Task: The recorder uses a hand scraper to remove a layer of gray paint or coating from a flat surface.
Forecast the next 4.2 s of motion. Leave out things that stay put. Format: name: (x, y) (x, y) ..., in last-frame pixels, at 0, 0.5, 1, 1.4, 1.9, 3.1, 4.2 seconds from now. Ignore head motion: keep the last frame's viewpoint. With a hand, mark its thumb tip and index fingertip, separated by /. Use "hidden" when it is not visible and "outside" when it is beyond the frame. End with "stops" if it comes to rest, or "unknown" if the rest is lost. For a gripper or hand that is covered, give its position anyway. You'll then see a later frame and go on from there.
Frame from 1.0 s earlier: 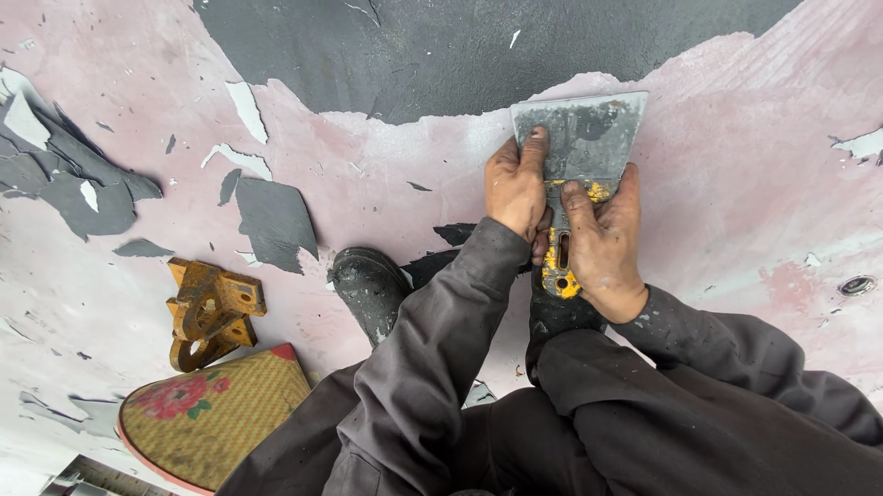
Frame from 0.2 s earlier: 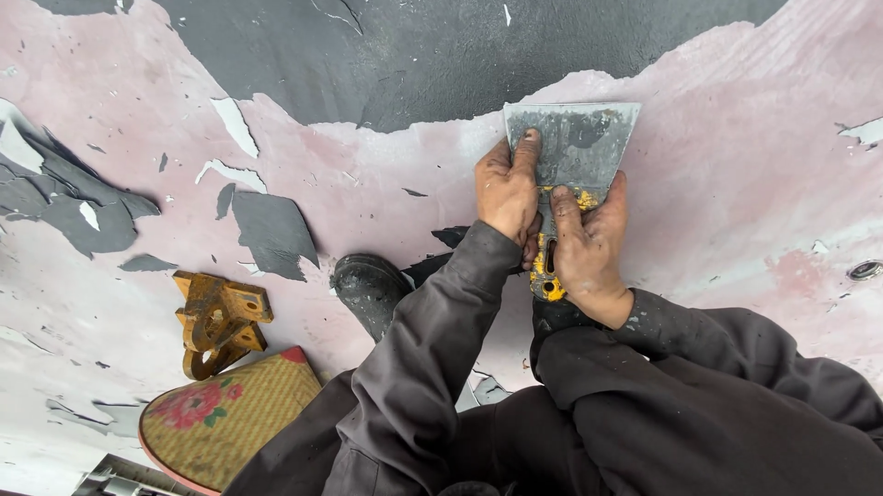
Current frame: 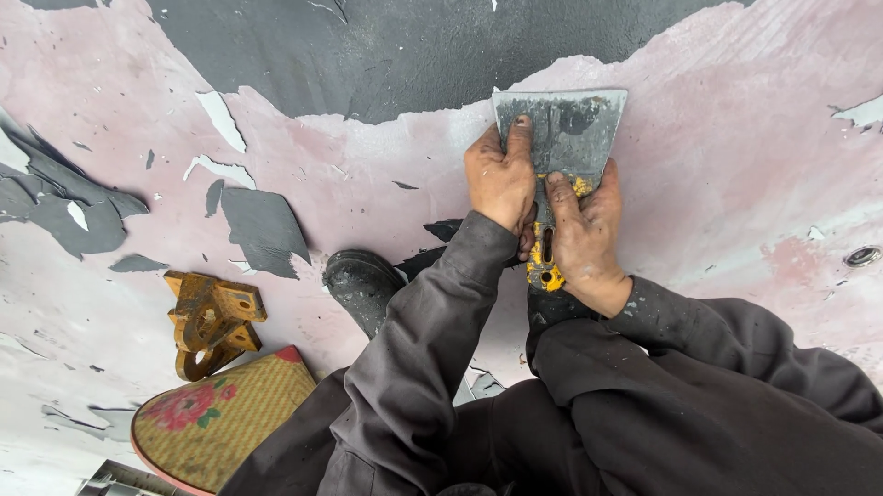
metal scraper with yellow handle: (555, 167) (561, 143) (559, 60) (582, 167) (592, 135) (576, 162) (510, 186)
left hand: (521, 123)/(534, 136) (511, 97)/(527, 109) (499, 4)/(513, 38) (561, 117)/(566, 126) (561, 89)/(561, 95) (540, 131)/(543, 125) (477, 143)/(485, 159)
right hand: (555, 176)/(568, 153) (566, 146)/(576, 116) (562, 64)/(576, 22) (594, 166)/(600, 152) (600, 134)/(602, 117) (585, 168)/(588, 142) (513, 190)/(522, 168)

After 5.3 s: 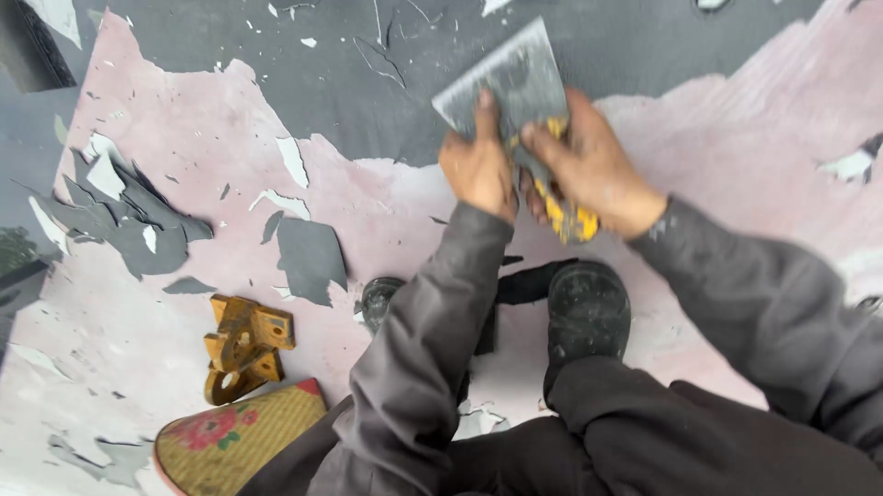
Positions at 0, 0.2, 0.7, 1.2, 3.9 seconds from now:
metal scraper with yellow handle: (524, 124) (562, 201) (616, 206) (690, 166) (843, 250)
left hand: (482, 86)/(489, 114) (540, 165)/(540, 166) (576, 179)/(577, 194) (673, 139)/(662, 152) unknown
right hand: (527, 120)/(529, 96) (559, 209)/(568, 192) (629, 208)/(632, 191) (712, 163)/(709, 156) (880, 279)/outside

